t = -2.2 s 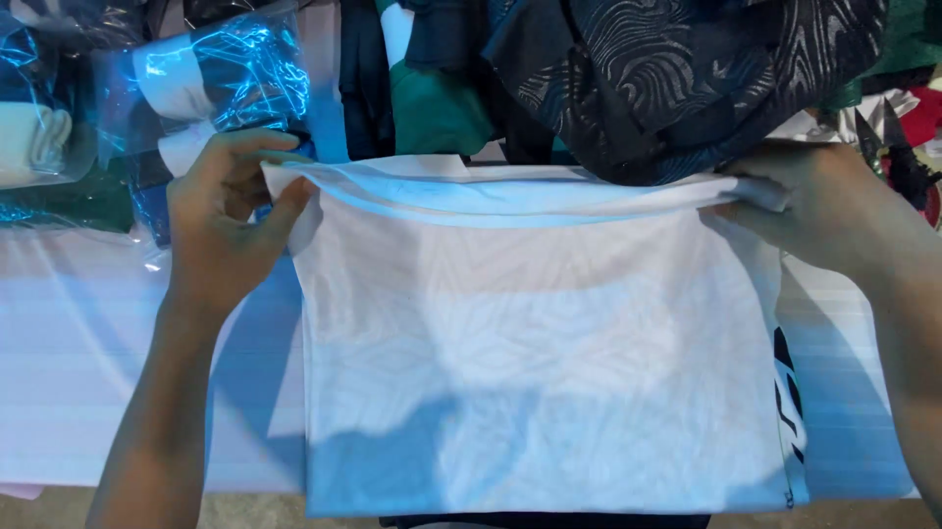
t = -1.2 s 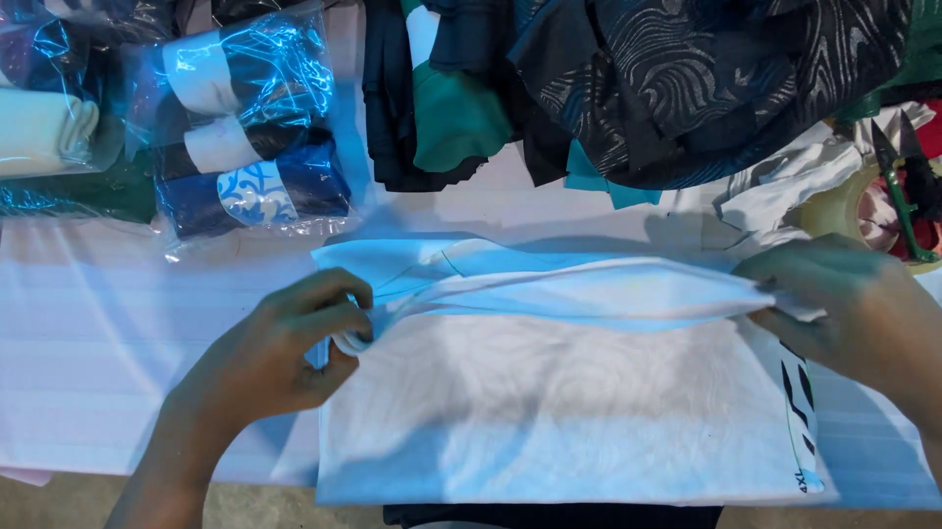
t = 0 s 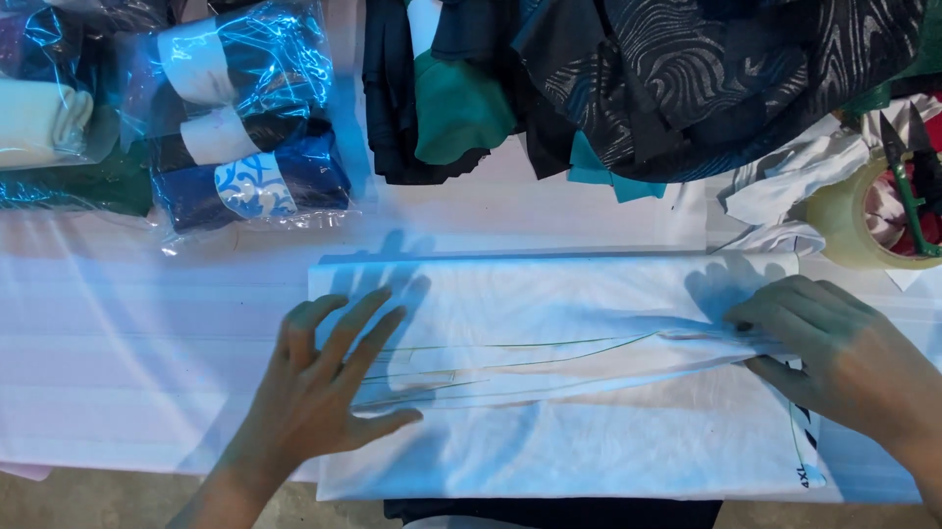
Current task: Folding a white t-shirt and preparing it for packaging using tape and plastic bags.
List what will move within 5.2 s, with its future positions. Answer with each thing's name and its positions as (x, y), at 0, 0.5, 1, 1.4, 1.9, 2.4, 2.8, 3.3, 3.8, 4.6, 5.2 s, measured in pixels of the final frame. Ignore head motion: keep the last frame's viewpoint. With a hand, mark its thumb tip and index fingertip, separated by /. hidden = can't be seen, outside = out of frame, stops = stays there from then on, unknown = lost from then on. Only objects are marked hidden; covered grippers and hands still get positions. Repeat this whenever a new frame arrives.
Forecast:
white t-shirt: (567, 375) (566, 368) (560, 334) (567, 373) (562, 380) (556, 374) (562, 384) (558, 304) (554, 344) stops
left hand: (425, 415)/(397, 313) (389, 307)/(389, 308) (385, 237)/(378, 206) (332, 289)/(360, 277) (370, 486)/(361, 374) (471, 352)/(470, 267) (396, 309)/(398, 282) (360, 258)/(374, 231) (339, 401)/(350, 395) (472, 357)/(468, 272) (352, 337)/(343, 302)
right hand: (743, 359)/(732, 321) (746, 256)/(722, 218) (736, 197)/(747, 159) (771, 288)/(755, 258) (722, 445)/(724, 371) (599, 354)/(585, 277) (669, 306)/(664, 277) (696, 271)/(705, 222) (756, 394)/(748, 365) (600, 365)/(594, 282) (643, 351)/(660, 267)

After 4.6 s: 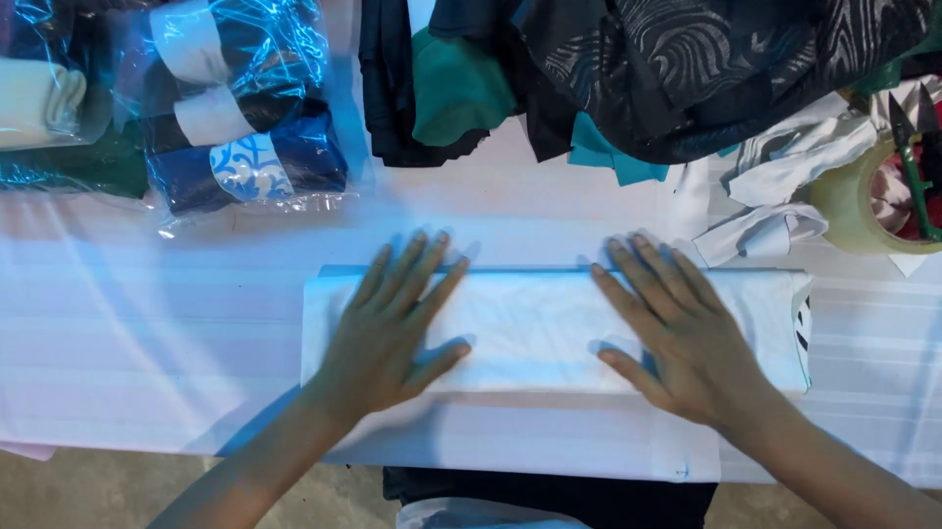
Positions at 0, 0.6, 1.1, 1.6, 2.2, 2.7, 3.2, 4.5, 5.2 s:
white t-shirt: (556, 331) (549, 329) (510, 293) (548, 303) (597, 312) (590, 311) (608, 311) (651, 310) (681, 318)
left hand: (469, 344)/(465, 259) (349, 323)/(339, 288) (308, 278)/(248, 199) (401, 303)/(347, 173) (506, 274)/(512, 200) (553, 334)/(532, 223) (542, 318)/(511, 217) (640, 327)/(671, 275) (643, 391)/(717, 269)
right hand: (598, 352)/(593, 270) (642, 339)/(660, 254) (519, 331)/(510, 254) (464, 358)/(435, 301) (556, 288)/(562, 283) (529, 293)/(548, 209) (528, 300)/(531, 223) (711, 398)/(667, 340) (708, 351)/(759, 346)

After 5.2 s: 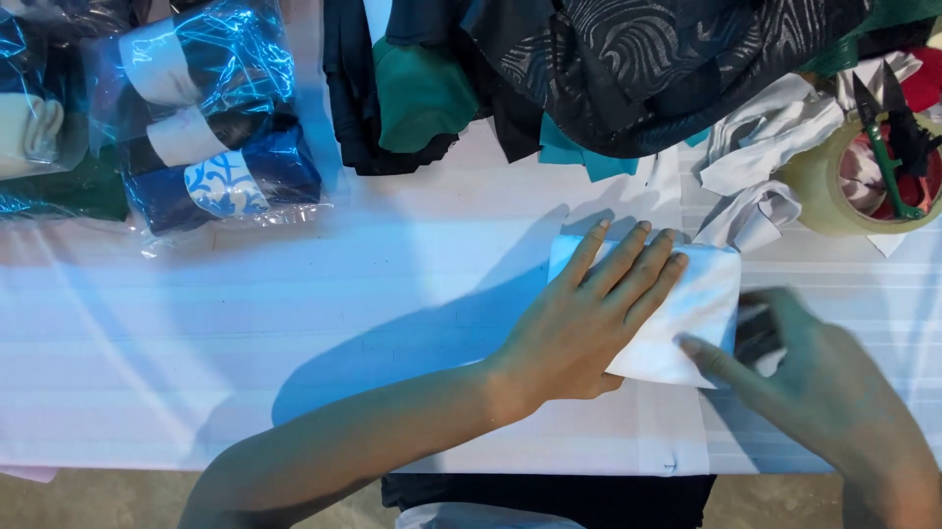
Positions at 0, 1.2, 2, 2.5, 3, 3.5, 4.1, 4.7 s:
white t-shirt: (655, 312) (534, 271) (519, 263) (519, 263) (547, 270) (525, 256) stops
white fabric strip: (764, 156) (764, 156) (752, 162) (729, 153) (465, 247) (495, 331) (579, 272) (540, 285)
left hand: (622, 386)/(683, 262) (525, 287)/(517, 214) (523, 272)/(510, 227) (518, 268)/(506, 214) (509, 212)/(493, 264) (526, 275)/(468, 212) (526, 309)/(483, 206) (508, 282)/(483, 198)
right hand: (682, 343)/(734, 335) (526, 289)/(536, 250) (719, 162)/(762, 163) (769, 178)/(771, 174) (473, 350)/(451, 352) (526, 405)/(594, 436) (662, 246)/(678, 239) (578, 287)/(611, 270)

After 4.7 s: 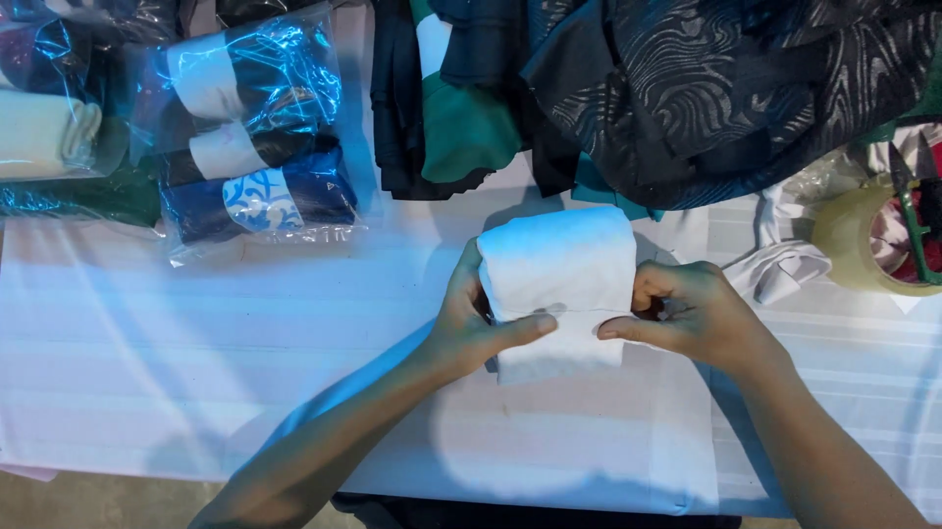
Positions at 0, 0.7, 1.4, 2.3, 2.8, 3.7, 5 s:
white t-shirt: (559, 291) (561, 305) (555, 300) (592, 280) (545, 250) (551, 286) (570, 284)
white fabric strip: (574, 326) (577, 341) (555, 333) (509, 253) (483, 296) (854, 212) (854, 212)
left hand: (546, 324)/(523, 237) (547, 352)/(544, 246) (512, 313)/(529, 238) (592, 364)/(536, 288) (506, 291)/(495, 226) (440, 214)/(442, 217) (562, 368)/(533, 249)
right hand: (607, 327)/(641, 313) (607, 325)/(643, 319) (605, 326)/(633, 313) (604, 348)/(617, 341) (581, 341)/(626, 258) (700, 229)/(736, 264) (898, 270)/(852, 230)

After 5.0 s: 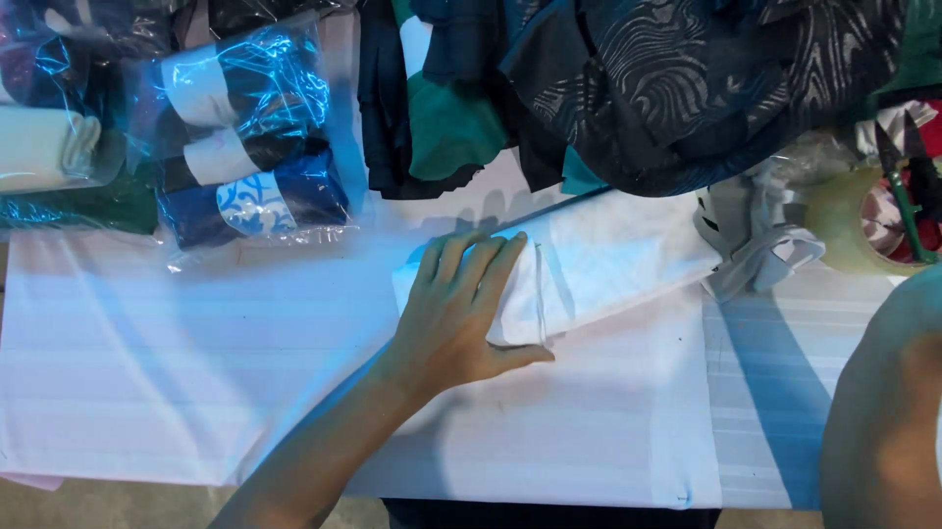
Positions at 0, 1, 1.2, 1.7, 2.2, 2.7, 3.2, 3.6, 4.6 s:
white t-shirt: (559, 275) (486, 297) (486, 295) (510, 365) (519, 343) (522, 288) (519, 292) (520, 289) (518, 296)
left hand: (555, 360)/(522, 242) (387, 382)/(374, 318) (369, 368)/(367, 351) (316, 413)/(323, 374) (365, 295)/(364, 248) (306, 241)/(297, 200) (285, 244)/(261, 206) (287, 230)/(256, 201) (299, 279)/(278, 271)
right hand: (887, 249)/(841, 213) (629, 317)/(629, 268) (607, 305)/(596, 277) (690, 387)/(676, 360) (642, 247)/(641, 235) (696, 215)/(731, 175) (718, 217)/(733, 189) (717, 210)/(754, 180) (717, 211)/(748, 194)

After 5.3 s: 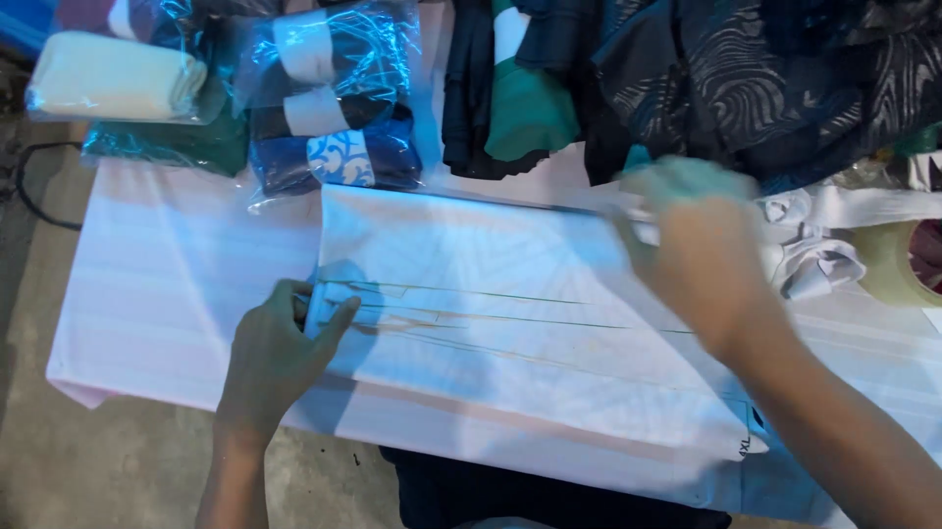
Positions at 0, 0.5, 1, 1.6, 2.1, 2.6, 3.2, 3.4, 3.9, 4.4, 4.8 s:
white t-shirt: (530, 316) (547, 319) (573, 341) (604, 328) (596, 327) (602, 329) (602, 331) (592, 320) (558, 331) (569, 303) (575, 335)
left hand: (354, 302)/(320, 310) (339, 341)/(319, 319) (431, 382)/(410, 364) (546, 392)/(520, 358) (490, 346)/(426, 290) (509, 384)/(451, 311) (473, 361)/(446, 336) (462, 354)/(436, 332) (431, 240)/(403, 192) (501, 218)/(478, 145) (485, 260)/(487, 217)
right hand: (610, 211)/(633, 200) (329, 217)/(299, 221) (450, 210)/(462, 224) (562, 271)/(534, 270) (549, 309)/(521, 260) (482, 330)/(448, 256) (478, 258)/(465, 217) (469, 239)/(455, 200) (542, 207)/(572, 160) (637, 217)/(637, 170) (667, 263)/(668, 218)

